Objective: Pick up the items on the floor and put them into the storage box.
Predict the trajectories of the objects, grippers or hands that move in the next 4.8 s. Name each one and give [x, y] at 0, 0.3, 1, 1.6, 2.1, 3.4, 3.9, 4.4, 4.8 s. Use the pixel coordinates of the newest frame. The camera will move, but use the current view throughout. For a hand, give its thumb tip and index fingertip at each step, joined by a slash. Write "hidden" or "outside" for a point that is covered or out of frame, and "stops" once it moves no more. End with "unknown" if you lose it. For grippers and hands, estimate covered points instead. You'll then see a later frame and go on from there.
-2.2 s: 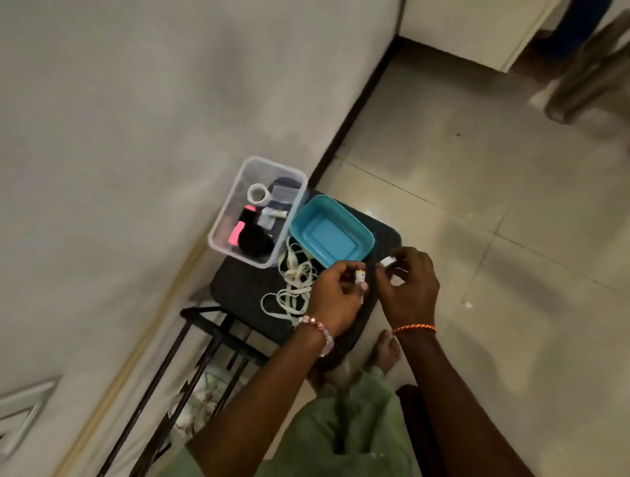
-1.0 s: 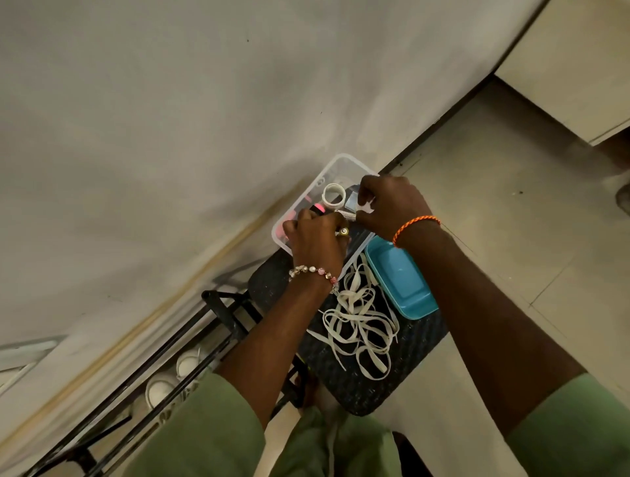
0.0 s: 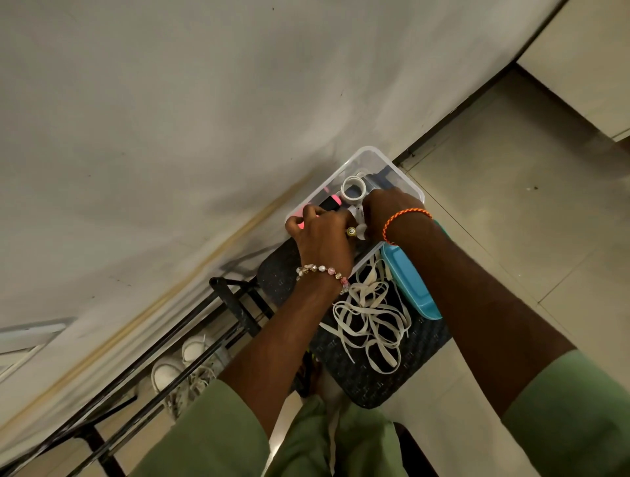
white shoelace: [371, 315] [371, 315] [371, 315] [371, 315] [350, 344] hidden hidden hidden hidden
left hand: [348, 225]/[354, 220] [350, 232]/[350, 215] [302, 275]/[304, 269] [306, 352]/[308, 343] [320, 386]/[311, 342] unknown
right hand: [366, 225]/[369, 210] [368, 216]/[368, 205] [358, 273]/[355, 272] [348, 355]/[352, 353] [334, 394]/[322, 407] unknown

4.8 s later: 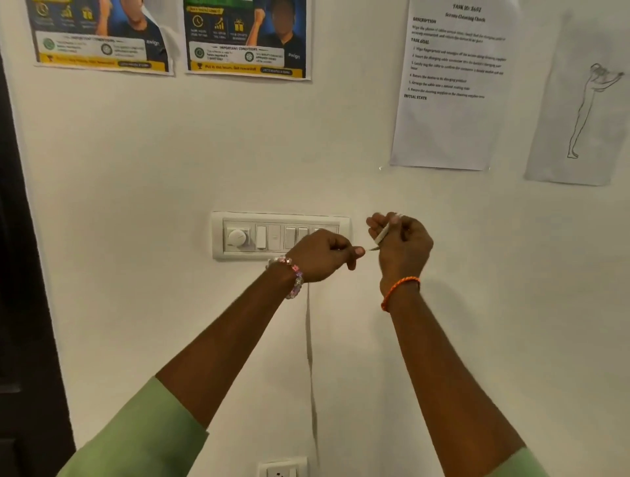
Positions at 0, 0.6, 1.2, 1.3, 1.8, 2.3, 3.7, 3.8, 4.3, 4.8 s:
white shoelace: [308, 305] [295, 267] [365, 248] [354, 249] [358, 247] [360, 263] [331, 304] [337, 292] [354, 289] [332, 312]
left hand: [363, 246]/[353, 268] [348, 204]/[340, 222] [351, 228]/[341, 246] [344, 223]/[334, 241] [335, 239]/[330, 263] [335, 260]/[328, 279] [316, 256]/[310, 269] [314, 263]/[311, 275] [329, 302]/[324, 323] [317, 288]/[312, 302]
right hand: [396, 219]/[388, 218] [377, 221]/[380, 230] [387, 230]/[374, 235] [365, 244]/[357, 251] [364, 238]/[354, 235] [370, 252]/[360, 249] [333, 296]/[319, 314] [339, 286]/[325, 302] [358, 276]/[348, 272] [335, 295]/[327, 321]

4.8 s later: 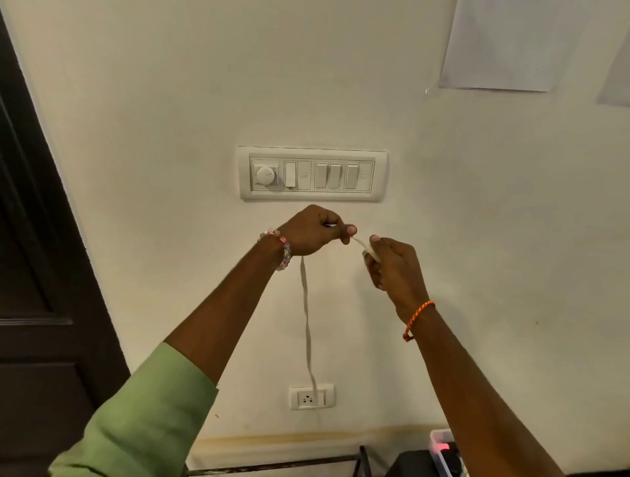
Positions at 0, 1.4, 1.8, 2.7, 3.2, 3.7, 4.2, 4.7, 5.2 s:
white shoelace: [370, 252] [383, 251] [371, 269] [377, 254] [353, 286] [355, 280] [358, 259] [349, 293] [342, 335]
left hand: [356, 227]/[350, 242] [348, 257]/[344, 279] [354, 252]/[347, 271] [344, 268]/[341, 287] [333, 234]/[331, 237] [330, 231]/[334, 233] [340, 267]/[347, 272] [338, 288]/[338, 300] [331, 335]/[333, 348]
right hand: [374, 234]/[367, 260] [396, 234]/[388, 236] [383, 254]/[365, 260] [388, 246]/[372, 238] [374, 242]/[336, 282] [376, 238]/[342, 277] [385, 233]/[348, 243] [348, 268]/[346, 274] [341, 320]/[336, 330]

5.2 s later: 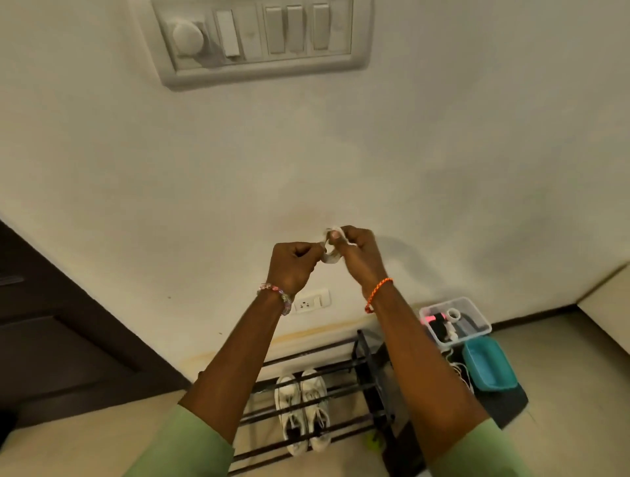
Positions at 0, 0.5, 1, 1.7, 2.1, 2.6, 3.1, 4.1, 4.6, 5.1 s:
white shoelace: [333, 246] [418, 309] [501, 358] [493, 374] [494, 375] [494, 375] [494, 375] hidden hidden hidden
white shoelace: [460, 374] [460, 374] [460, 374] [460, 374] [460, 374] [453, 374] [448, 371] [342, 260] [301, 185] [301, 170]
left hand: [321, 247]/[325, 261] [406, 307]/[409, 317] [498, 351]/[489, 350] [483, 381]/[482, 374] [437, 380]/[432, 369] [413, 380]/[412, 360] [411, 337]/[407, 319] [382, 120]/[380, 152] [368, 26]/[355, 51] [348, 36]/[345, 71]
right hand: [330, 230]/[325, 241] [421, 307]/[421, 310] [504, 356]/[511, 357] [496, 375]/[498, 377] [478, 389]/[476, 386] [425, 383]/[429, 394] [413, 322]/[416, 326] [402, 69]/[410, 56] [382, 76]/[359, 84] outside

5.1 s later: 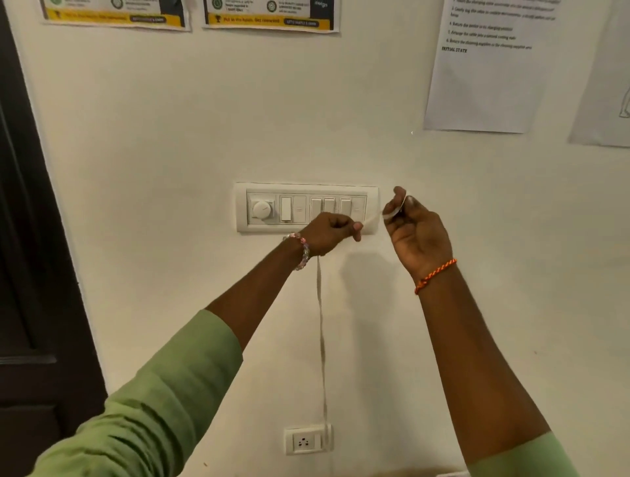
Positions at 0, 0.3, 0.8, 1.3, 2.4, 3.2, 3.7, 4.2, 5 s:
white shoelace: [320, 300] [318, 289] [307, 273] [321, 277] [360, 235] [359, 223] [362, 240] [367, 245] [381, 228]
left hand: [360, 222]/[357, 240] [367, 219]/[362, 234] [362, 198]/[353, 214] [373, 211]/[366, 225] [360, 214]/[352, 232] [353, 238]/[351, 259] [341, 220]/[340, 240] [359, 244]/[354, 263] [369, 254]/[360, 274]
right hand: [400, 201]/[397, 193] [398, 210]/[391, 203] [385, 222]/[375, 225] [393, 207]/[384, 208] [361, 214]/[353, 222] [362, 207]/[352, 210] [368, 218]/[353, 238] [383, 223]/[358, 233] [425, 205]/[378, 211]

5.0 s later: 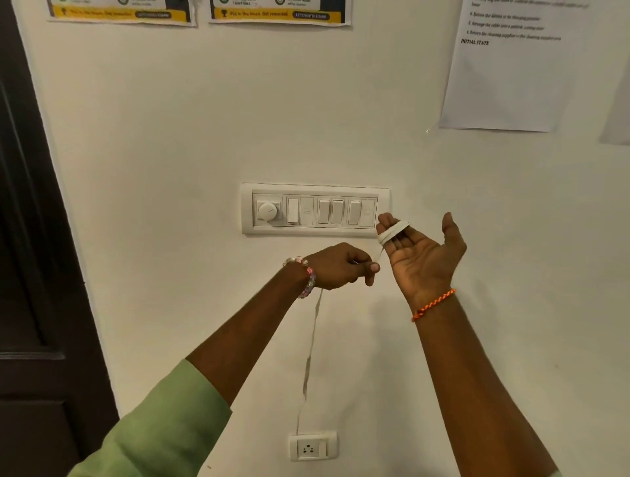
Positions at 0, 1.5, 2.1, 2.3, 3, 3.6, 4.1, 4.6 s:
white shoelace: [392, 233] [370, 282] [390, 249] [381, 268] [375, 275] [363, 323] [437, 435] outside
left hand: [379, 261]/[369, 282] [348, 234]/[339, 250] [368, 279]/[368, 301] [362, 268]/[358, 288] [362, 269]/[367, 272] [355, 316]/[354, 337] [427, 430]/[425, 438] outside
right hand: [440, 210]/[390, 215] [388, 230]/[353, 278] [425, 230]/[386, 229] [407, 238]/[372, 254] [387, 247]/[390, 267] [357, 311]/[355, 315] [438, 436]/[444, 436] outside

